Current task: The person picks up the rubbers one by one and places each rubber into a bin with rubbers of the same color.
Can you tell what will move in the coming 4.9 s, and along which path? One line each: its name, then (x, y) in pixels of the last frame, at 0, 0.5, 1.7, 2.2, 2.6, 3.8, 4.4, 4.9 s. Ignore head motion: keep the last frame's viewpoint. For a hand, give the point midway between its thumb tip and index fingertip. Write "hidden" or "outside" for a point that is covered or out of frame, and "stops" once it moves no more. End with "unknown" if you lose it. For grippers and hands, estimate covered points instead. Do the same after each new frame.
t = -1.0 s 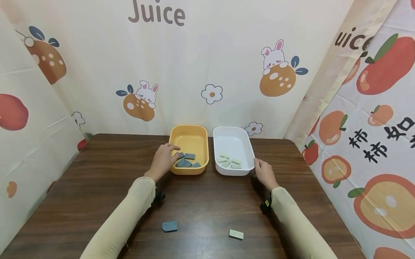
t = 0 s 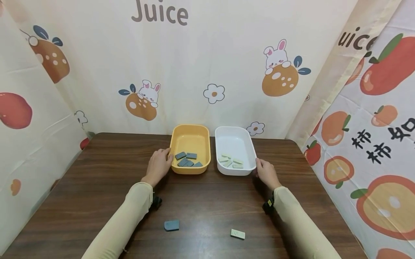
light green rubber eraser: (238, 234) (238, 234) (238, 234) (238, 234) (236, 233) (234, 223) (234, 213) (234, 201)
right hand: (257, 165) (259, 162) (237, 208) (233, 228) (233, 236) (231, 227) (232, 216) (231, 203)

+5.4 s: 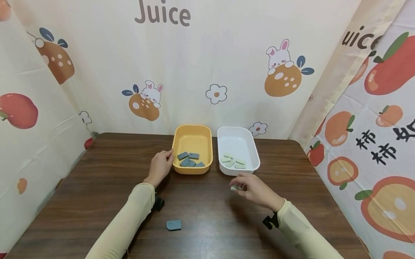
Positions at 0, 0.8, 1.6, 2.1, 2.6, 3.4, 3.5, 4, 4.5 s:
light green rubber eraser: (236, 188) (243, 168) (245, 158) (244, 155) (243, 154) (240, 157) stops
right hand: (233, 190) (240, 171) (243, 160) (243, 157) (241, 156) (240, 156) (239, 156) (239, 154) (241, 151)

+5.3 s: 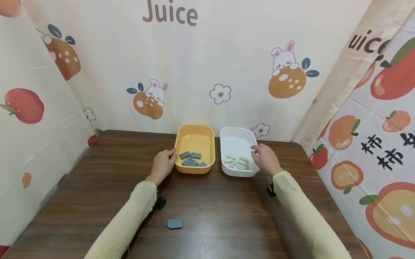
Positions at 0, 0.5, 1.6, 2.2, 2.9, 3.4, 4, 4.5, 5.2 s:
blue-gray rubber eraser: (174, 224) (174, 224) (174, 224) (174, 224) (174, 224) (174, 224) (177, 222) (177, 219) (181, 190)
left hand: (175, 152) (175, 152) (175, 152) (176, 157) (184, 192) (183, 216) (181, 226) (180, 224) (185, 193)
right hand: (253, 151) (260, 153) (262, 161) stops

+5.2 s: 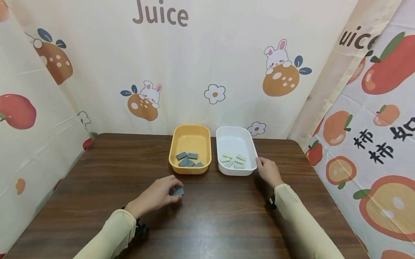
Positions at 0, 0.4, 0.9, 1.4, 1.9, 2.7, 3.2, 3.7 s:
blue-gray rubber eraser: (177, 191) (179, 172) (181, 155) (185, 145) (195, 146) hidden hidden (202, 157)
left hand: (181, 194) (183, 174) (185, 156) (188, 146) (199, 147) (203, 154) (203, 155) (196, 149)

